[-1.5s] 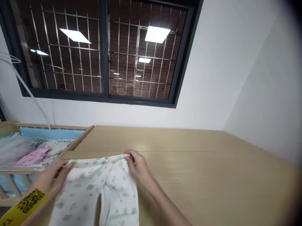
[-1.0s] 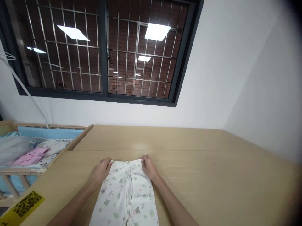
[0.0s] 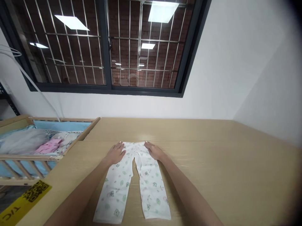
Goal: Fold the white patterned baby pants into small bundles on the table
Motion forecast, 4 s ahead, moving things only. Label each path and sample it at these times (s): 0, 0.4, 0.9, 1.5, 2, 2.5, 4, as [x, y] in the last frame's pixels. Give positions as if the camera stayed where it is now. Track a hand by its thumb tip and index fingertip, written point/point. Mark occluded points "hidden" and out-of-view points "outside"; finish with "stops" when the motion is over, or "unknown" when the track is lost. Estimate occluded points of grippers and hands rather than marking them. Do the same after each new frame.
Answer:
white patterned baby pants: [132, 175] [132, 173] [131, 171] [130, 172] [136, 172] [139, 170] [125, 177]
left hand: [124, 151]/[125, 145] [124, 149]/[124, 144] [166, 200]/[157, 203] [176, 216]/[172, 216] [186, 215]/[188, 219] [170, 199]/[170, 212] unknown
right hand: [150, 149]/[143, 145] [151, 150]/[143, 146] [147, 141]/[148, 141] [145, 143]/[147, 143] [152, 142]/[152, 141] [154, 141]/[155, 140] [113, 161]/[112, 154]

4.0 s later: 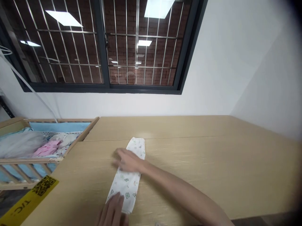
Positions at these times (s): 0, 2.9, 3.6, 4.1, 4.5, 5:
white patterned baby pants: [128, 176] [137, 179] [137, 162] [139, 161] [139, 160] [137, 160]
right hand: [115, 161]/[114, 154] [154, 204]/[144, 200] [143, 145]/[140, 145] [142, 144]/[140, 139] [122, 185]/[113, 173] [127, 171]/[122, 161]

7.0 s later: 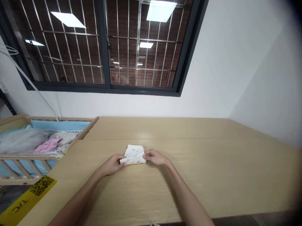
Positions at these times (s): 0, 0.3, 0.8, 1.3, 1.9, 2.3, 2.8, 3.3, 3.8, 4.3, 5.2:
white patterned baby pants: [134, 156] [134, 157] [134, 156] [134, 156] [133, 155] [133, 156] [134, 156] [135, 153] [133, 155] [133, 162] [131, 160]
left hand: [127, 164]/[126, 164] [130, 155]/[127, 156] [128, 152]/[125, 149] [128, 152]/[126, 144] [136, 160]/[132, 147] [133, 159]/[125, 147] [134, 166]/[131, 150] [129, 159]/[131, 149] [129, 158]/[126, 148] [130, 162]/[127, 158] [141, 185]/[134, 172]
right hand: [142, 157]/[143, 161] [145, 164]/[139, 156] [141, 148]/[143, 153] [142, 147]/[145, 138] [130, 159]/[130, 148] [137, 155]/[140, 146] [136, 164]/[135, 150] [142, 160]/[136, 148] [137, 144]/[140, 142] [134, 147]/[136, 144] [130, 168]/[124, 159]

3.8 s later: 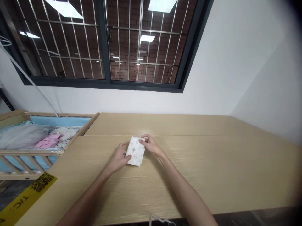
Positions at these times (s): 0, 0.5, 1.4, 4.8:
white patterned baby pants: [135, 151] [135, 158] [133, 157] hidden
left hand: [131, 154]/[127, 145] [132, 159]/[128, 154] [143, 182]/[136, 168] unknown
right hand: [139, 141]/[142, 138] [136, 144]/[137, 141] [132, 165]/[126, 156] unknown

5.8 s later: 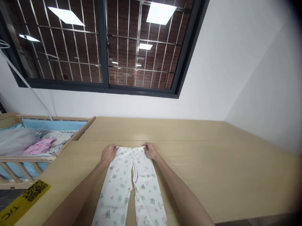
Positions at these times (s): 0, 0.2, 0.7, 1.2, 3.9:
white patterned baby pants: [131, 185] [130, 181] [130, 177] [130, 175] [130, 173]
left hand: [117, 148]/[117, 149] [119, 145]/[116, 146] [118, 143]/[116, 143] [158, 190]/[155, 190] unknown
right hand: [144, 148]/[143, 148] [144, 146]/[143, 145] [142, 143]/[143, 142] [143, 142]/[143, 143] [130, 144]/[128, 139]

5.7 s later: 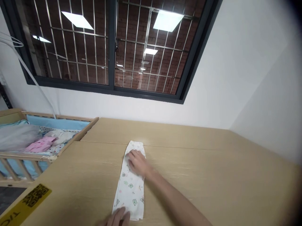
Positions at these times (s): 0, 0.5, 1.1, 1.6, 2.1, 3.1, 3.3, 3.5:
white patterned baby pants: [132, 181] [134, 185] [136, 179] [135, 165] [138, 166] [135, 166] stops
right hand: [131, 161]/[127, 158] outside [148, 187]/[144, 186] [142, 150]/[141, 149] [140, 150]/[140, 144] [128, 166]/[124, 157] [130, 159]/[128, 150] [133, 157]/[131, 149]

